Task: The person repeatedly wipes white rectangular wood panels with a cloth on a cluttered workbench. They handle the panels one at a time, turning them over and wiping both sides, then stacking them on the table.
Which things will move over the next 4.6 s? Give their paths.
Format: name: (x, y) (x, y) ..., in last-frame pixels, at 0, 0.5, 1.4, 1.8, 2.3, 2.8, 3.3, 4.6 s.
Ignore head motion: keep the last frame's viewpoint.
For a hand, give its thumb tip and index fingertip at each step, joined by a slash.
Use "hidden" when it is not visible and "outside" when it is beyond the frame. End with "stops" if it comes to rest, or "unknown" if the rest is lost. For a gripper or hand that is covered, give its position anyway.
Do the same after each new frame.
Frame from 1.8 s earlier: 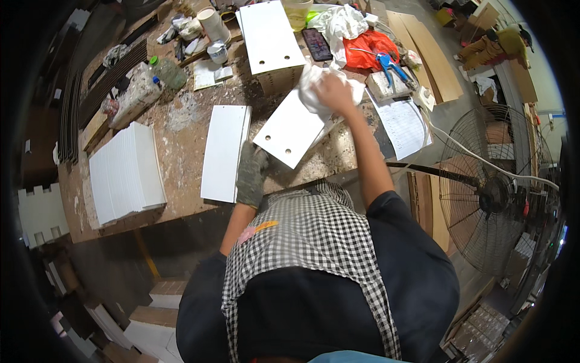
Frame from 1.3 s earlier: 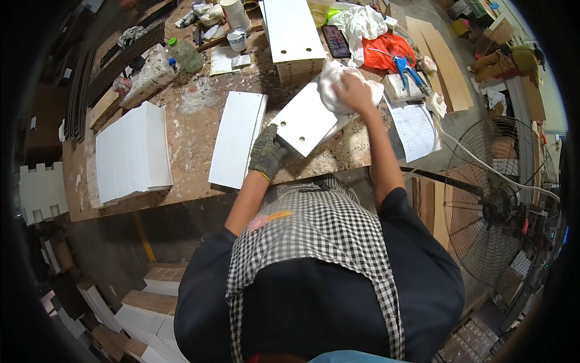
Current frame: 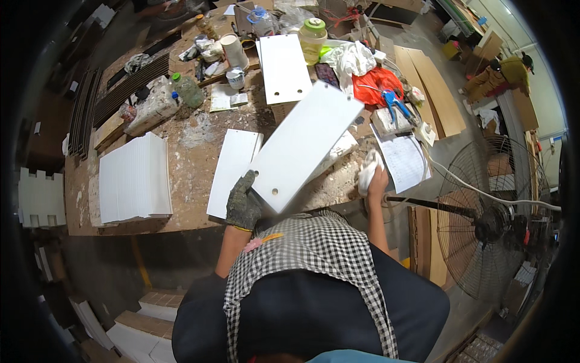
white wiping cloth: (369, 172) (333, 149) (347, 126) (364, 161) stops
white wood panel with holes: (306, 143) (280, 72) (287, 68) stops
thin metal scraper blade: hidden hidden hidden (395, 118) (359, 87) (280, 89) (278, 87) (279, 94)
left hand: (249, 170)/(254, 166) (265, 105)/(264, 104) (266, 110)/(264, 102) (267, 102)/(255, 93) (264, 117)/(259, 108) (268, 115)/(261, 105) (268, 112)/(262, 103) (219, 165)/(210, 160)
right hand: (379, 163)/(376, 162) (327, 139)/(340, 127) (341, 115)/(350, 107) (392, 125)/(396, 127) (363, 96)/(363, 95) (290, 91)/(283, 84) stops

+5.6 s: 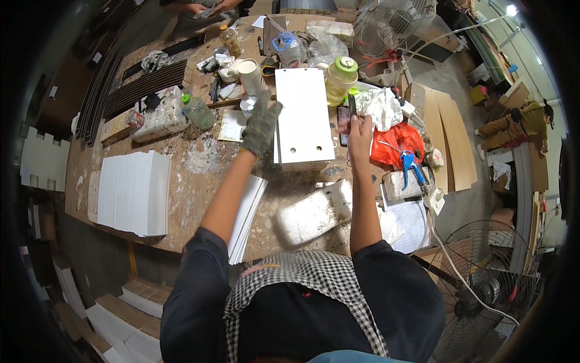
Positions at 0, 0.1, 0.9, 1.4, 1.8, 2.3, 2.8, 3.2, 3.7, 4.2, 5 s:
white wiping cloth: (388, 225) (388, 225) (388, 225) (388, 225) (388, 225) (372, 226) (382, 238) (314, 219) (310, 207) (294, 248) (272, 266)
white wood panel with holes: (245, 213) (245, 213) (245, 213) (245, 213) (233, 213) (216, 210) (294, 223) (316, 211) (314, 208) (317, 206) (315, 203)
thin metal scraper blade: (353, 105) (351, 111) (326, 125) (405, 178) (412, 181) hidden hidden hidden hidden hidden hidden
left hand: (276, 104)/(271, 94) (278, 92)/(275, 86) (265, 155)/(263, 129) (231, 210)/(209, 194) (242, 253)/(209, 228) (211, 249)/(206, 233) (275, 266)/(252, 225) (303, 249)/(284, 207) (246, 216)/(264, 211) (272, 226)/(276, 215) (271, 238)/(267, 224)
right hand: (351, 115)/(349, 115) (349, 117)/(347, 119) (328, 134)/(325, 127) (403, 181)/(403, 179) (410, 185)/(418, 182) (361, 226)/(375, 222) (384, 230)/(394, 213) (314, 218)/(318, 203) (306, 203)/(318, 187) (300, 239)/(297, 226) (285, 236)/(281, 225)

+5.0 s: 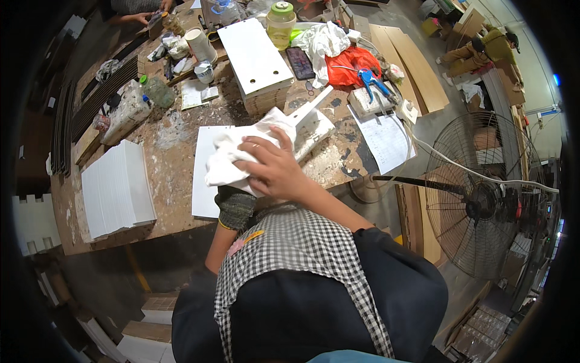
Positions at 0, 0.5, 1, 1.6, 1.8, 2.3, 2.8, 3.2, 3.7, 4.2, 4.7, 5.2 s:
white wiping cloth: (245, 152) (348, 82) (291, 127) (338, 153) (370, 120) (268, 156) (354, 113) (356, 121) (308, 86) (324, 91) (304, 137) (382, 152)
white wood panel with holes: (285, 127) (289, 136) (289, 147) (292, 140) (292, 138) (294, 134) (280, 151) (250, 76) (241, 59) (253, 53) stops
white wood panel with holes: (207, 172) (207, 172) (207, 172) (207, 172) (207, 172) (207, 172) (207, 172) (207, 172) (207, 172) (207, 172) (206, 171) (263, 164)
left hand: (253, 175)/(246, 162) (290, 193)/(293, 173) (259, 192)/(249, 175) (264, 173)/(272, 173) (269, 172)/(271, 171) (261, 186)/(253, 174) (244, 184)/(244, 177) (237, 129)/(227, 112) (213, 99)/(212, 94) (228, 126)/(207, 115) (227, 206)/(192, 189) (265, 209)/(234, 161)
right hand: (262, 158)/(256, 147) (358, 77)/(348, 79) (305, 111)/(296, 112) (356, 152)/(347, 148) (388, 137)/(381, 124) (273, 182)/(265, 166) (365, 100)/(358, 103) (370, 109)/(360, 105) (301, 66)/(300, 65) (321, 72)/(314, 76) (303, 144)/(308, 122) (385, 126)/(380, 119)

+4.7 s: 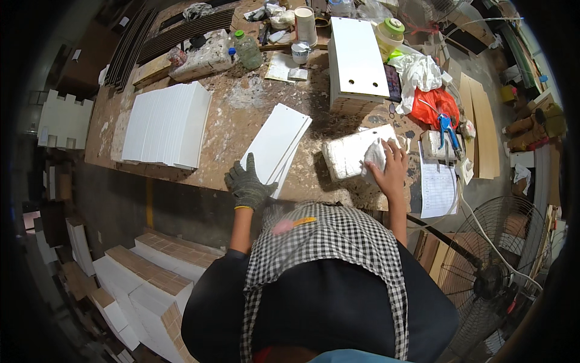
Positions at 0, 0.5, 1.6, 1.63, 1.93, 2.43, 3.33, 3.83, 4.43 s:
white wiping cloth: (377, 156) (434, 203) (340, 165) (343, 170) (416, 179) (435, 175) (469, 162) (332, 169) (327, 164)
white wood panel with holes: (272, 145) (342, 166) (365, 154) (367, 155) (361, 158) (365, 155) (365, 150) (364, 144) (369, 152)
left hand: (274, 185)/(247, 155) (314, 205)/(306, 149) (287, 148)/(313, 161) (286, 147)/(313, 159) (321, 155)/(323, 153) (323, 167)/(321, 154) (325, 182)/(334, 165) (311, 150)/(311, 141) (315, 160)/(320, 148)
right hand: (370, 161)/(383, 142) (446, 177)/(443, 168) (334, 178)/(340, 158) (332, 190)/(333, 170) (412, 163)/(410, 144) (446, 165)/(445, 163) (472, 146)/(464, 137) (322, 180)/(319, 166) (321, 186)/(321, 166)

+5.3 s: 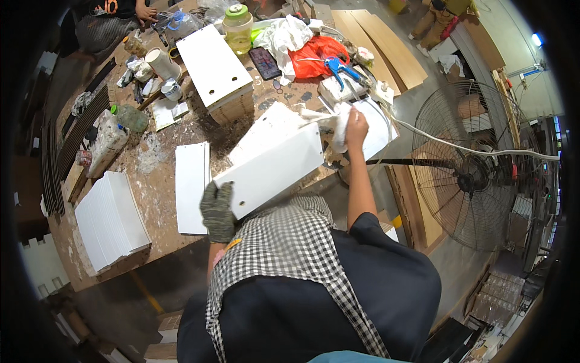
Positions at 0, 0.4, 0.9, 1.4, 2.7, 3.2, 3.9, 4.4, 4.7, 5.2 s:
white wiping cloth: (341, 125) (318, 135) stops
white wood panel with holes: (270, 171) (267, 137) stops
thin metal scraper blade: hidden (352, 87) (291, 103) (276, 117) (265, 132) (264, 135) (257, 144) (251, 153) (244, 166) (260, 136)
left hand: (230, 190)/(225, 185) (229, 168)/(232, 163) (234, 165)/(232, 157) (236, 164)/(235, 157) (236, 163)/(235, 156) (237, 164)/(236, 157) (244, 170)/(238, 160) (250, 172)/(238, 159) stops
right hand: (353, 107)/(348, 113) (354, 89)/(361, 87) (302, 108)/(302, 104) (280, 125)/(279, 115) (269, 143)/(268, 129) (269, 144)/(269, 131) (260, 158)/(258, 146) (256, 166)/(251, 152) (254, 171)/(248, 158) (266, 145)/(265, 132)

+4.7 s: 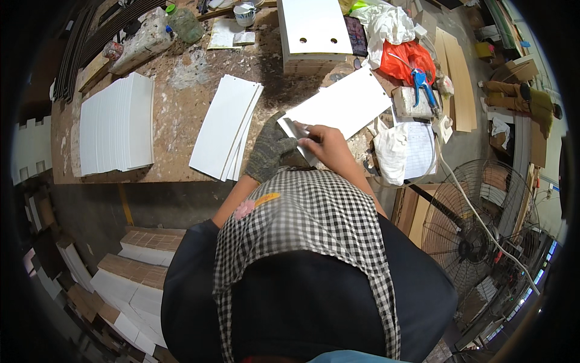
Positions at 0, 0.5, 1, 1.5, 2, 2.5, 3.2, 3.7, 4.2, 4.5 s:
white wiping cloth: (391, 152) (391, 152) (391, 152) (391, 152) (391, 152) (391, 152) (391, 152) (391, 152) (414, 147) (362, 106)
white wood panel with holes: (334, 114) (335, 114) (333, 114) (332, 113) (331, 115) (330, 113) (329, 112) (333, 111) (332, 108) (319, 117)
thin metal scraper blade: (294, 130) (323, 108) (339, 98) (351, 91) (366, 81) (360, 84) (348, 89) (418, 108) hidden hidden
left hand: (296, 138)/(286, 116) (292, 140)/(287, 118) (291, 139)/(281, 115) (290, 140)/(282, 113) (290, 139)/(282, 114) (288, 137)/(281, 114) (285, 140)/(281, 117) (291, 123)/(286, 117) (287, 143)/(278, 128) (286, 147)/(280, 132)
right hand: (302, 141)/(301, 124) (325, 120)/(329, 106) (338, 110)/(342, 102) (352, 101)/(355, 91) (365, 89)/(369, 78) (360, 94)/(362, 84) (355, 100)/(355, 91) (416, 112)/(423, 110) (399, 145)/(405, 132) (302, 138)/(303, 120)

